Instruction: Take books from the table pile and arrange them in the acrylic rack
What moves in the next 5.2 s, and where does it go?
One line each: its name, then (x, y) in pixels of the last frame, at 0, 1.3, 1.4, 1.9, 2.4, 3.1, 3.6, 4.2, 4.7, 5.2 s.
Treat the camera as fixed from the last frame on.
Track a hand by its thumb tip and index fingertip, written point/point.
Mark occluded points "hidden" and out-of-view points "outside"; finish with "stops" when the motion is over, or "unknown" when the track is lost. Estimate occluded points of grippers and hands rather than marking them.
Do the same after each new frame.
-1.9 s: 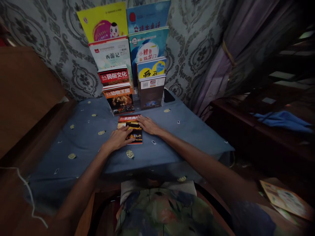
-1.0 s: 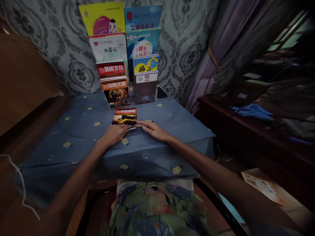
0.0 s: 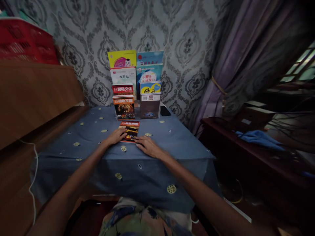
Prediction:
red and black book titled 名胜典故: (128, 132) (130, 134) (131, 134) (130, 125) (129, 113) (132, 133) (132, 134) (132, 128) (127, 121) (126, 118)
left hand: (127, 134)/(128, 130) (125, 123)/(125, 125) (125, 124)/(126, 125) (123, 114)/(126, 115) (119, 113)/(122, 113) (118, 137)/(125, 137) (118, 138)/(126, 136) (123, 129)/(126, 129) (119, 115)/(122, 118) (117, 114)/(120, 116)
right hand: (136, 145)/(132, 142) (134, 128)/(135, 124) (135, 128)/(136, 123) (136, 116)/(135, 118) (138, 114)/(133, 113) (123, 128)/(118, 125) (130, 129)/(130, 124) (142, 146)/(137, 132) (139, 126)/(134, 120) (135, 119)/(132, 118)

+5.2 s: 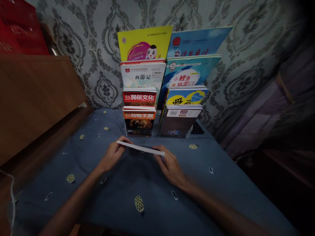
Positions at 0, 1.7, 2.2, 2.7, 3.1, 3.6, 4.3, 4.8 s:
red and black book titled 名胜典故: (141, 148) (140, 121) stops
left hand: (126, 144)/(131, 144) (127, 119)/(129, 112) (127, 119)/(124, 108) (127, 118)/(129, 106) (128, 117)/(129, 105) (127, 116)/(122, 104) (126, 114)/(127, 109) (127, 110)/(126, 103)
right hand: (155, 154)/(150, 151) (152, 121)/(150, 120) (151, 124)/(149, 124) (151, 125)/(149, 126) (153, 117)/(153, 108) (149, 117)/(151, 108) (149, 117)/(150, 109) (151, 108)/(152, 101)

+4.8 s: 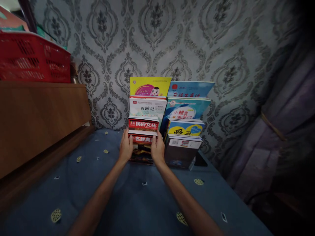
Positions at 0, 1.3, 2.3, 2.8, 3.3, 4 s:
left hand: (130, 135)/(130, 128) (129, 125)/(131, 118) (128, 125)/(127, 114) (129, 125)/(130, 115) (129, 124)/(131, 117) (129, 121)/(132, 116)
right hand: (154, 135)/(154, 128) (155, 129)/(156, 124) (155, 127)/(159, 117) (156, 124)/(157, 116) (155, 124)/(155, 114) (155, 123)/(150, 115)

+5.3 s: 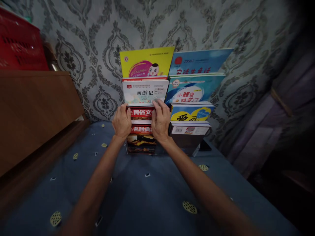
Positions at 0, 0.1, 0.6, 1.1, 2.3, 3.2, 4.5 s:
left hand: (128, 109)/(128, 105) (128, 109)/(128, 105) (111, 112)/(113, 106) (126, 127)/(126, 118) (138, 112)/(133, 99) (118, 93)/(119, 92) (128, 84)/(124, 90)
right hand: (155, 111)/(151, 101) (154, 117)/(150, 104) (143, 129)/(135, 122) (149, 134)/(140, 123) (220, 124)/(221, 111) (219, 103)/(204, 99) (174, 80)/(168, 76)

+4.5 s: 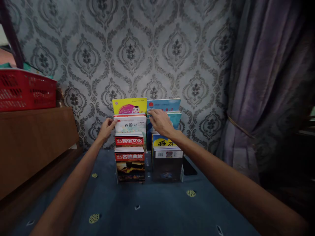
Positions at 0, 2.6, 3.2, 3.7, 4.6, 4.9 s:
left hand: (118, 120)/(116, 123) (121, 176)/(119, 168) (116, 157)/(112, 151) (117, 148)/(116, 142) (118, 147)/(118, 140) (106, 146)/(113, 140)
right hand: (150, 117)/(146, 114) (173, 177)/(181, 166) (177, 176)/(181, 164) (139, 145)/(141, 139) (138, 147)/(139, 145) (139, 148)/(142, 144)

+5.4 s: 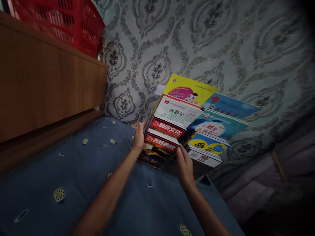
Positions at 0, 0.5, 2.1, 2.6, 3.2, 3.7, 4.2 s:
black smartphone: (205, 180) (205, 180) (205, 180) (207, 174) (212, 174) (245, 228) (184, 217)
left hand: (139, 122)/(146, 119) (146, 127)/(150, 123) (150, 127)/(150, 123) (143, 150)/(140, 148) (149, 186)/(148, 179) (188, 205)/(184, 200) (179, 203)/(177, 202)
right hand: (178, 148)/(176, 142) (176, 141)/(175, 136) (194, 169)/(187, 159) (202, 180)/(210, 177) (210, 176)/(214, 179) outside outside/(182, 212)

